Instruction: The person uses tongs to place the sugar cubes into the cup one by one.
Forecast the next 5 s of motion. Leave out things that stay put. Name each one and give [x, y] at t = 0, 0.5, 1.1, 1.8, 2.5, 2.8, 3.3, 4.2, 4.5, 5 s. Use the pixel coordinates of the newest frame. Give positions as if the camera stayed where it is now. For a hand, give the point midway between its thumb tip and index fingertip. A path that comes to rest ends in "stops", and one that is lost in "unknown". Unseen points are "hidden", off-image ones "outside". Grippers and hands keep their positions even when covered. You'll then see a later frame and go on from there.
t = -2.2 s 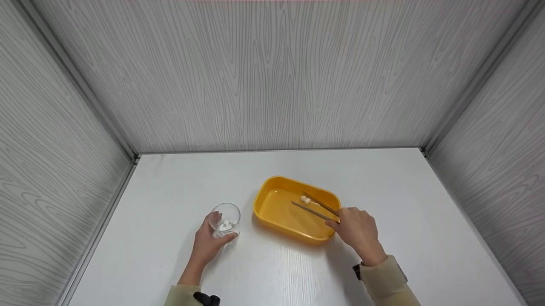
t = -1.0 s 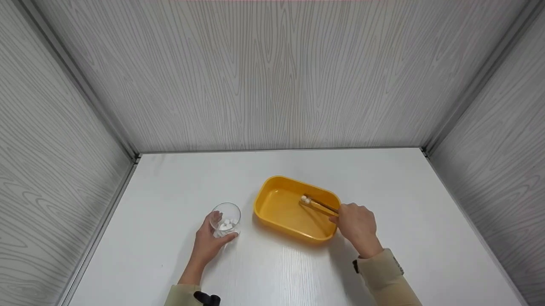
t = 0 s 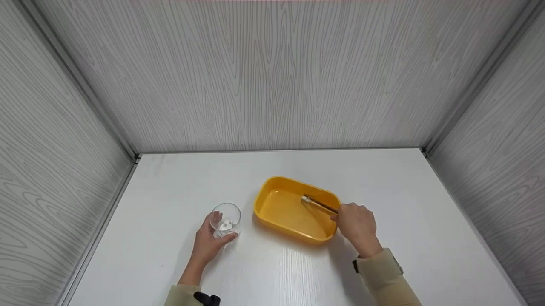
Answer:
metal tongs: [324, 207] [319, 209] [310, 209] [275, 219] [264, 220] [275, 215] [291, 213] [319, 211] [325, 211] [328, 212]
white sugar cube: [304, 198] [295, 197] [284, 197] [244, 209] hidden hidden hidden hidden hidden hidden
right hand: [333, 214] [326, 213] [319, 219] [291, 229] [277, 230] [286, 226] [301, 224] [326, 220] [330, 218] [335, 219]

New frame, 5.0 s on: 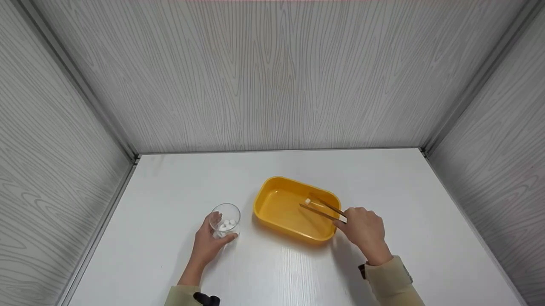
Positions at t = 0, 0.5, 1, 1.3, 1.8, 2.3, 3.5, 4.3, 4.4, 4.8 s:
metal tongs: [328, 212] [328, 213] [328, 212] [328, 212] [328, 211] [329, 211] [305, 212] [267, 220] stops
white sugar cube: [307, 201] [307, 201] [307, 201] [307, 201] [307, 202] [307, 200] [276, 198] [235, 210] [233, 210] hidden
right hand: [335, 219] [335, 222] [336, 222] [336, 221] [337, 221] [338, 220] [315, 222] [280, 228] [279, 229] [276, 229]

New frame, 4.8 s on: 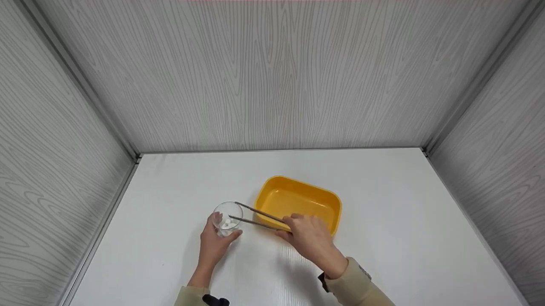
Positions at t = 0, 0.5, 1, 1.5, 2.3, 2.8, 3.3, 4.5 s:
metal tongs: [266, 219] [272, 218] [289, 210] [313, 206] [338, 200] [358, 200] [370, 208] [369, 212]
right hand: [277, 228] [283, 227] [299, 219] [322, 214] [347, 207] [367, 209] [376, 218] [376, 232]

